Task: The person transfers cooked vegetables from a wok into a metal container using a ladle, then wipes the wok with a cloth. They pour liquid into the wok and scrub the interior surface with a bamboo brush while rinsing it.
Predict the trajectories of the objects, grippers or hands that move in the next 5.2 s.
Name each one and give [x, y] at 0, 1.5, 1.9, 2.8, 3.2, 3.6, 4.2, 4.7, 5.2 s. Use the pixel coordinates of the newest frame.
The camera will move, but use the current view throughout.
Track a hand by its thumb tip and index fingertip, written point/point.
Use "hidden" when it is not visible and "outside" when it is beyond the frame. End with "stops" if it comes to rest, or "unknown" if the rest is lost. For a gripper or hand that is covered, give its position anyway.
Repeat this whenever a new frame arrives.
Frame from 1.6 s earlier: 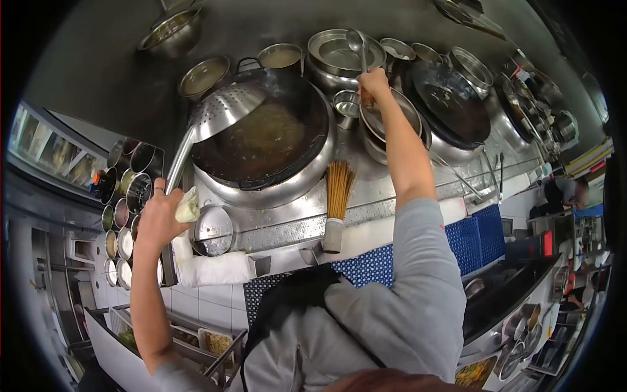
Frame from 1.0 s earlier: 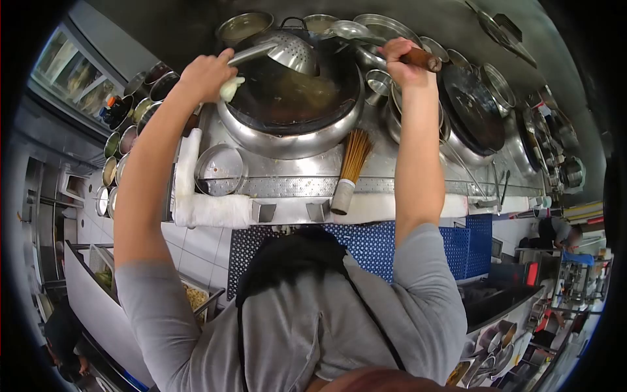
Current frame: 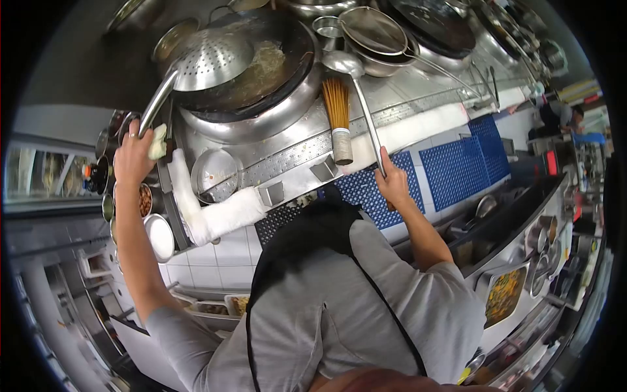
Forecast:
perforated steel skimmer: [210, 61] [205, 61] [220, 75] [163, 48] [171, 60] [177, 73] [156, 158] [205, 176] [208, 174]
bamboo wok brush: [338, 120] [290, 29] [221, 17] [295, 13] [234, 23] [206, 46] [250, 63] [205, 81] [199, 76]
pale yellow cloth: [158, 142] [155, 140] [161, 130] [167, 138] [183, 151] [202, 161] [200, 238] [218, 253] [234, 155]
left hand: [146, 152]/[149, 133] [139, 145]/[143, 132] [146, 133]/[151, 125] [176, 141]/[168, 130] [194, 152]/[187, 140] [213, 165]/[202, 150] [206, 243]/[196, 230] [216, 254]/[219, 245] [243, 166]/[229, 147]
right hand: [379, 171]/[385, 146] [309, 52]/[311, 27] [274, 10]/outside [311, 29]/[314, 14] [263, 47]/[255, 26] [240, 71]/[235, 47] [268, 70]/[262, 56] [219, 91]/[214, 75] [213, 81]/[210, 72]

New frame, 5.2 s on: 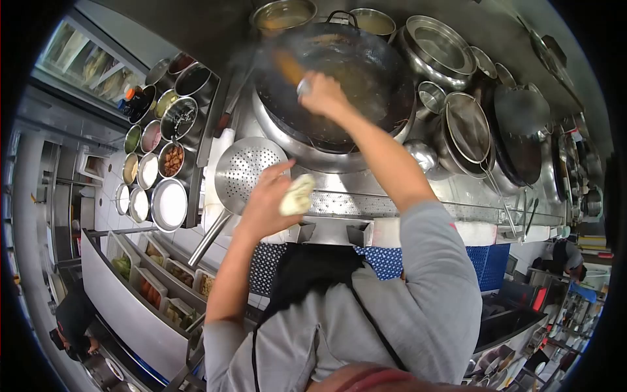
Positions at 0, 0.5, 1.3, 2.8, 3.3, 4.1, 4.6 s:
bamboo wok brush: [293, 73] [323, 47] [323, 41] [295, 105] [289, 105] [297, 103] [319, 125]
pale yellow cloth: [297, 195] [357, 171] [351, 169] [245, 231] [227, 256] [222, 225] [243, 186]
left hand: [299, 211]/[297, 186] [352, 184]/[351, 162] [346, 180]/[341, 161] [253, 235]/[245, 221] [233, 260]/[226, 242] [229, 231]/[222, 213] [257, 196]/[244, 174]
right hand: [308, 94]/[309, 81] [325, 69]/[329, 58] [324, 70]/[329, 60] [318, 129]/[313, 102] [314, 130]/[308, 102] [308, 118]/[310, 100] [338, 135]/[334, 115]

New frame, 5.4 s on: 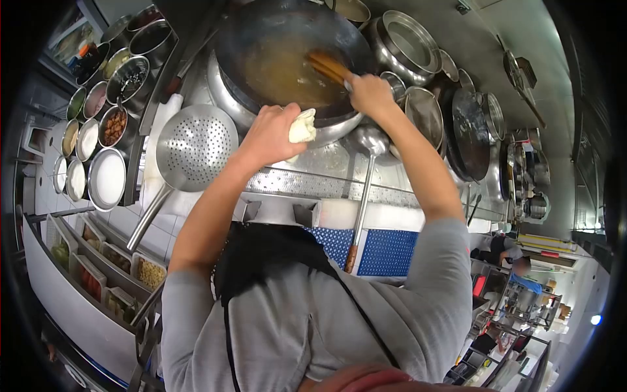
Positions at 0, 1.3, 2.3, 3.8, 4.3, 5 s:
bamboo wok brush: [335, 71] [320, 109] [310, 48] [315, 103] [315, 28] [266, 55]
pale yellow cloth: [302, 128] [213, 180] [311, 143] [305, 151] [309, 144] [294, 158]
large black wok: [292, 61] [290, 73] [299, 63] [309, 65] [321, 63] [303, 67]
left hand: [302, 141]/[295, 120] [231, 183]/[221, 166] [306, 156]/[305, 137] [301, 162]/[301, 141] [309, 157]/[308, 137] [294, 169]/[293, 147]
right hand: [355, 96]/[349, 79] [348, 132]/[343, 105] [327, 75]/[327, 58] [344, 129]/[338, 104] [312, 56]/[314, 51] [282, 77]/[283, 66]

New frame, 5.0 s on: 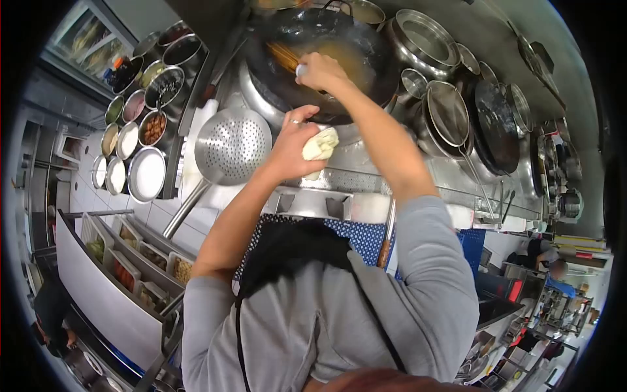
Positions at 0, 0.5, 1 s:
bamboo wok brush: [288, 59] [312, 90] [334, 29]
pale yellow cloth: [319, 146] [304, 117] [306, 117]
left hand: [320, 156]/[318, 136] [299, 97]/[310, 107] [309, 102]/[311, 101]
right hand: [305, 77]/[305, 67] [333, 113]/[329, 96] [340, 47]/[341, 38]

